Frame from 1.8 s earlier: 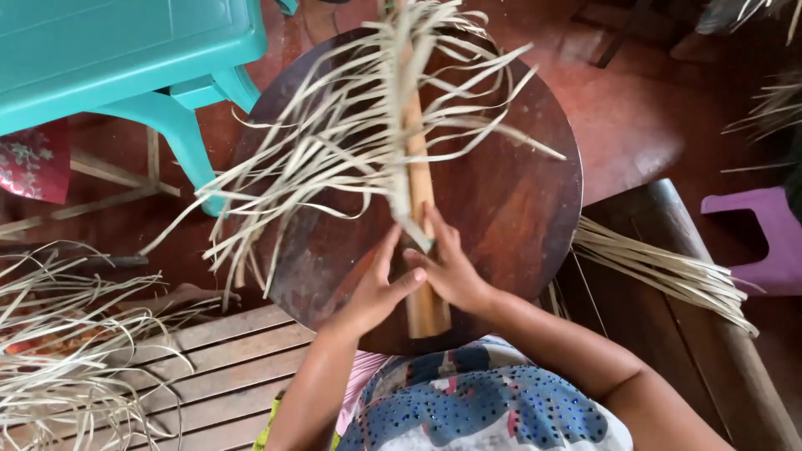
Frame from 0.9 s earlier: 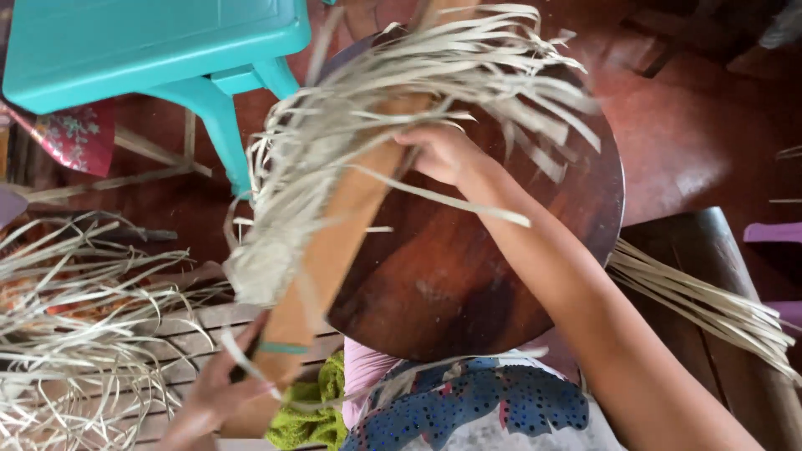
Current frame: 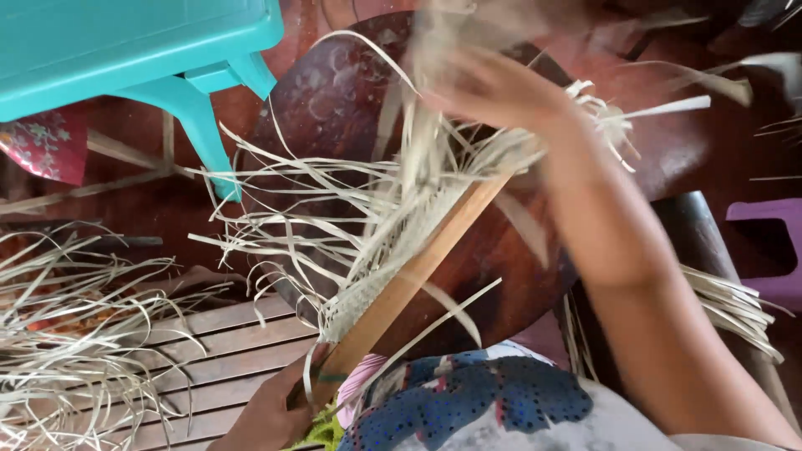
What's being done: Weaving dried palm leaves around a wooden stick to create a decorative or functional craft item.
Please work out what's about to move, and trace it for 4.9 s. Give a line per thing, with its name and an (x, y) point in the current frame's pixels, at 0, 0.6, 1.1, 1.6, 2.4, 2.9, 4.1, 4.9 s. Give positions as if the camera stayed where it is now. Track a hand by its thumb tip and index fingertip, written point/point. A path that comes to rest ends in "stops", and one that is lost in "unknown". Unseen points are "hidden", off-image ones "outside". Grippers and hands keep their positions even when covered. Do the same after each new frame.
palm leaf weaving on wooden stick: (407, 244) (485, 248) (474, 237) (452, 237) (438, 239) (430, 250) (439, 248) (439, 250)
left hand: (320, 400)/(331, 344) (458, 388)/(491, 375) (442, 290)/(502, 240) (417, 280)/(402, 231) (454, 257)/(426, 217) (259, 178)/(234, 164) (433, 221)/(434, 211) (437, 231)/(425, 235)
right hand: (424, 95)/(419, 57) (564, 187)/(562, 174) (629, 231)/(626, 223) (484, 236)/(483, 189) (560, 166)/(542, 137) (469, 241)/(457, 211) (462, 219)/(460, 207) (443, 201)/(466, 214)

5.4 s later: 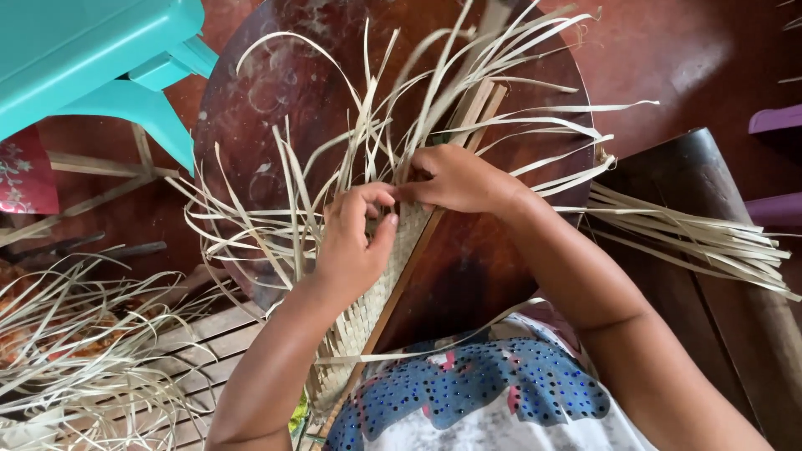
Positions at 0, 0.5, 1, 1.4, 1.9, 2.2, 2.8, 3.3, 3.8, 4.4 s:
left hand: (391, 218)/(388, 207) (398, 223)/(398, 214) (411, 218)/(401, 217) (419, 231)/(410, 212) (400, 239)/(407, 218) (400, 214)/(404, 219) (416, 217)/(382, 233) (425, 222)/(389, 228) (426, 215)/(414, 220) (423, 209)/(391, 228)
right hand: (391, 194)/(418, 196) (408, 223)/(419, 211) (441, 313)/(419, 313) (432, 193)/(429, 192) (430, 243)/(426, 235) (432, 238)/(424, 227) (415, 282)/(410, 275) (578, 329)/(609, 370) (424, 200)/(434, 180) (508, 165)/(495, 198)

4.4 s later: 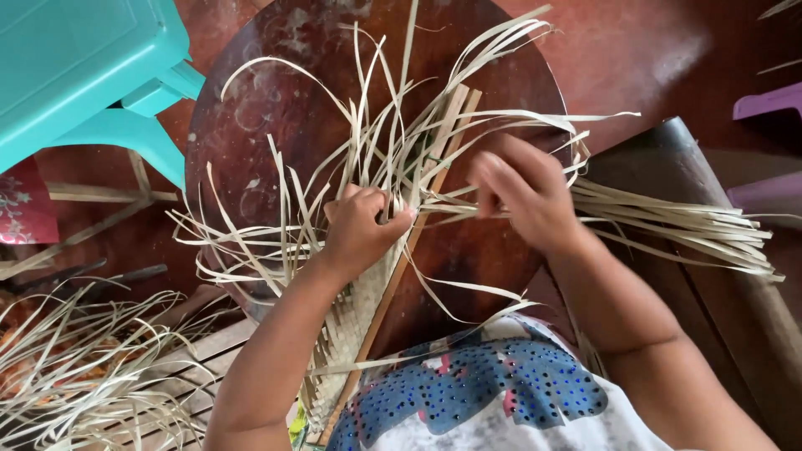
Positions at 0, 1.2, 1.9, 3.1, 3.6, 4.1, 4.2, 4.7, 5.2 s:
palm leaf weaving on wooden stick: (382, 257) (384, 250) (388, 243) (385, 237) (383, 245) (392, 247) (396, 247) (382, 241) (379, 250)
left hand: (408, 211)/(378, 231) (408, 211)/(394, 216) (417, 192)/(395, 207) (461, 257)/(457, 217) (419, 259)/(427, 252) (378, 203)/(380, 209) (384, 206)/(386, 204) (343, 230)/(358, 214) (192, 257)/(231, 214)
right hand: (481, 160)/(472, 194) (435, 213)/(436, 206) (534, 158)/(580, 106) (448, 233)/(456, 225) (440, 225)/(446, 214) (276, 301)/(313, 321) (234, 391)/(254, 365) (407, 208)/(394, 190) (404, 221)/(405, 213)

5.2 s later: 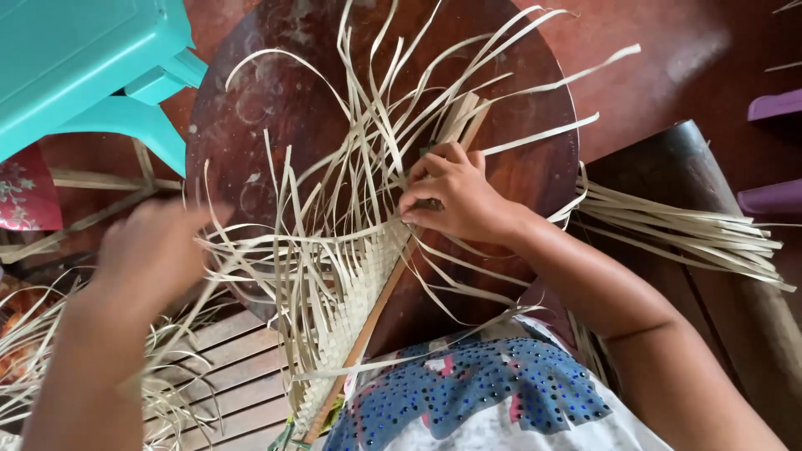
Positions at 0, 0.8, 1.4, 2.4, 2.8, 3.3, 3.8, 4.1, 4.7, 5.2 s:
palm leaf weaving on wooden stick: (378, 251) (383, 253) (384, 257) (373, 259) (374, 263) stops
left hand: (190, 254)/(231, 211) (387, 223)/(383, 223) (389, 232)/(384, 230) (385, 227)/(388, 225) (380, 230)/(387, 227) (379, 234)/(389, 234) (378, 226)/(387, 229) (384, 237)/(389, 237) (396, 226)/(397, 228) (395, 232)/(393, 234)
right hand: (405, 222)/(406, 214) (406, 219)/(413, 208) (394, 199)/(397, 191) (399, 225)/(410, 205) (386, 210)/(398, 208) (386, 225)/(402, 215) (389, 253)/(393, 251) (425, 208)/(421, 209) (414, 248)/(413, 241) (388, 154)/(393, 164)

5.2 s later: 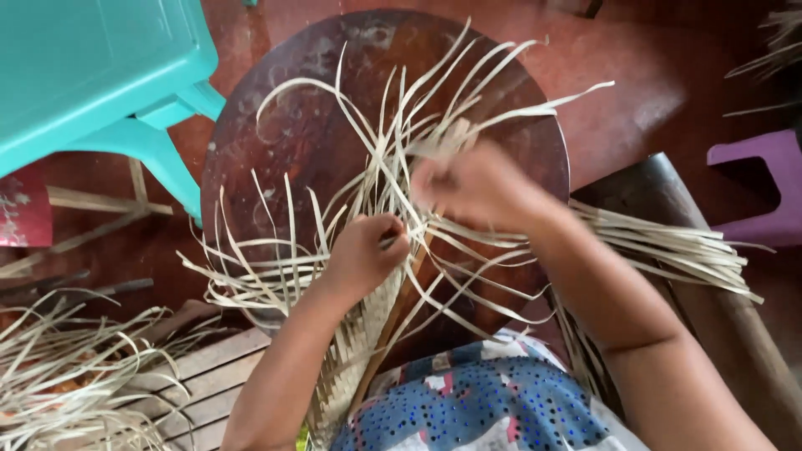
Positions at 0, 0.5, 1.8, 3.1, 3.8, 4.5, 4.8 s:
left hand: (405, 245)/(402, 247) (405, 242)/(404, 250) (411, 243)/(406, 245) (412, 228)/(410, 232) (412, 234)/(397, 247) (410, 237)/(405, 245) (416, 237)/(418, 240)
right hand: (412, 165)/(414, 176) (424, 238)/(432, 238) (427, 187)/(429, 217) (418, 226)/(427, 222) (445, 228)/(449, 224) (433, 212)/(438, 213) (426, 165)/(447, 162)

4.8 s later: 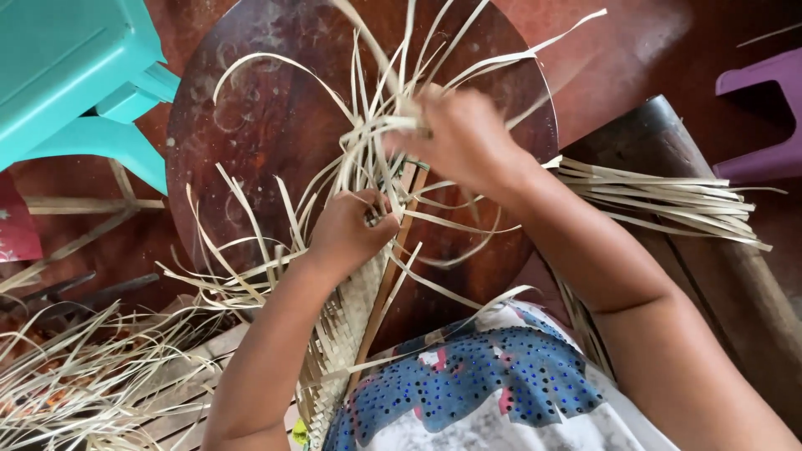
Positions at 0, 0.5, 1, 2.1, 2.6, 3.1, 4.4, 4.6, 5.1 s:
palm leaf weaving on wooden stick: (372, 251) (370, 253) (371, 251) (367, 245) (364, 251) (342, 266) (360, 254) stops
left hand: (393, 219)/(396, 222) (392, 217)/(383, 228) (403, 216)/(382, 217) (395, 204)/(380, 213) (381, 215)/(376, 231) (399, 204)/(380, 216) (397, 217)/(379, 190) (409, 230)/(413, 215) (395, 235)/(403, 215)
right hand: (391, 142)/(415, 135) (398, 193)/(421, 184) (423, 222)/(435, 208) (410, 213)/(422, 204) (303, 148)/(328, 175) (259, 285)/(279, 232) (396, 179)/(416, 170) (387, 174)/(389, 171) (278, 181)/(249, 182)

